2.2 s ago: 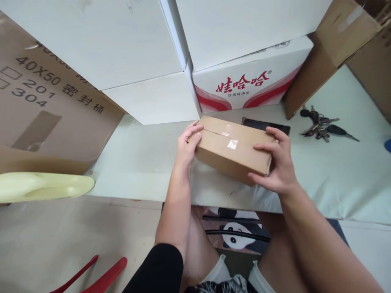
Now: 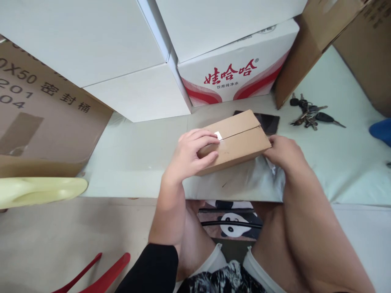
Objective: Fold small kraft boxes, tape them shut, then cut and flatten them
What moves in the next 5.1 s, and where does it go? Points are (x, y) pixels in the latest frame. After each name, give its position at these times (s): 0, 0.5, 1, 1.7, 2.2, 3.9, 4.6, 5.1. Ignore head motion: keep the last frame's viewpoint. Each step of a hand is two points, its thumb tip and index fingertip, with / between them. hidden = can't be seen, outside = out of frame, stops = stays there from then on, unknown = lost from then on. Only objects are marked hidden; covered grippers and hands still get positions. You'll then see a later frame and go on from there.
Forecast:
small kraft cardboard box: (232, 142) (235, 140) (238, 153) (238, 153) (237, 152) (240, 151) (236, 155) (234, 153)
white utility knife: (271, 164) (309, 119) (274, 142) (269, 144) (270, 144) (330, 147) (299, 156) (285, 160)
left hand: (219, 152)/(220, 147) (220, 158)/(217, 139) (226, 167)/(226, 146) (226, 166)/(226, 146) (225, 166)/(226, 145) (220, 162)/(220, 142) (204, 151)/(207, 138) (203, 141)/(196, 137)
right hand: (263, 148)/(266, 146) (309, 116)/(322, 109) (263, 130)/(260, 141) (253, 138)/(252, 153) (252, 135)/(253, 148) (366, 127)/(338, 133) unknown

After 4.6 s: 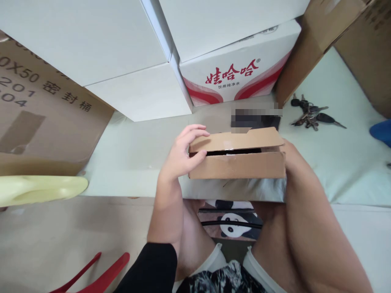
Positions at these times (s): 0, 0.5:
white utility knife: (301, 156) (286, 160)
left hand: (205, 150)/(209, 138) (205, 140)/(198, 136)

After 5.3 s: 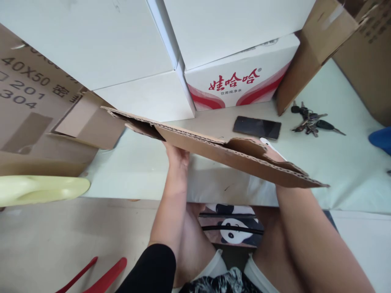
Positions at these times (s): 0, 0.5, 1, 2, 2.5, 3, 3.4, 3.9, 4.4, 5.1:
small kraft cardboard box: (214, 149) (218, 121) hidden outside (358, 23) outside (317, 75) stops
small kraft cardboard box: (89, 122) (89, 122) (89, 122) (89, 122) (89, 122) (89, 122) (89, 122) (89, 122) (93, 125) (105, 135)
right hand: (248, 145)/(238, 144) (238, 155)/(237, 150) outside unknown

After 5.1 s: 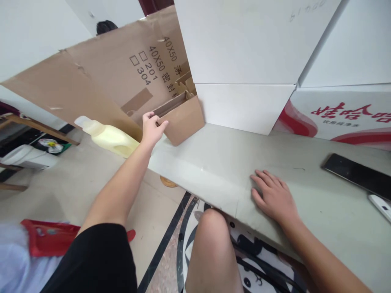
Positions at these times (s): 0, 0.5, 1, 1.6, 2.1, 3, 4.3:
small kraft cardboard box: (180, 118) (273, 156) (355, 193) (355, 201) (351, 188) (342, 187) (324, 185)
left hand: (167, 123)/(160, 125) (248, 157)/(229, 156) (321, 164)/(286, 173) (291, 153)/(296, 157) (299, 153)/(298, 149) (333, 187)/(314, 169) (303, 155)/(293, 150)
right hand: (255, 188)/(252, 177) (357, 175)/(341, 161) outside outside outside (384, 193)/(390, 173) (367, 241)/(372, 197)

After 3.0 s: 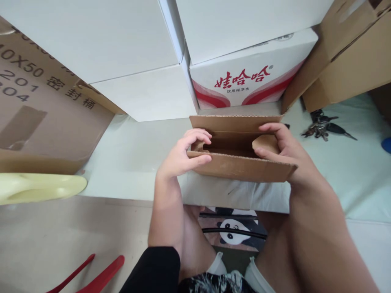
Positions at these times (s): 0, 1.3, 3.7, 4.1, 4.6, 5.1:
small kraft cardboard box: (239, 151) (234, 152) (235, 157) (237, 157) stops
white utility knife: hidden hidden hidden hidden (279, 151) (349, 147)
left hand: (213, 161)/(208, 147) (205, 136)/(202, 132) (195, 136)/(194, 143) (245, 165)/(248, 158) (244, 164)/(246, 156) (242, 164)/(235, 140)
right hand: (252, 148)/(257, 129) (252, 186)/(253, 152) (263, 145)/(262, 129) (261, 144)/(263, 130) (273, 156)/(276, 150) (382, 133)/(364, 143)

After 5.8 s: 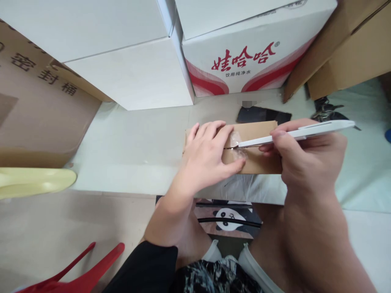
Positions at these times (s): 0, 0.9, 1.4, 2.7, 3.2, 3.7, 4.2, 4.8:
small kraft cardboard box: (235, 148) (234, 148) (235, 148) (236, 147) (239, 152) (229, 155) (225, 153) (228, 149)
white utility knife: (294, 134) (289, 135) (294, 136) (378, 121) hidden hidden hidden hidden
left hand: (241, 158)/(235, 132) (240, 158)/(234, 132) (240, 158)/(234, 132) (240, 158)/(233, 131) (198, 136)/(189, 144) (183, 131)/(185, 147) (183, 141)/(177, 127) (203, 150)/(194, 115)
right hand: (269, 134)/(269, 138) (266, 135)/(267, 141) (270, 134)/(271, 141) (363, 118)/(374, 118) (276, 132)/(272, 136) (281, 145)/(265, 134) (265, 158)/(245, 149) (273, 157)/(250, 149)

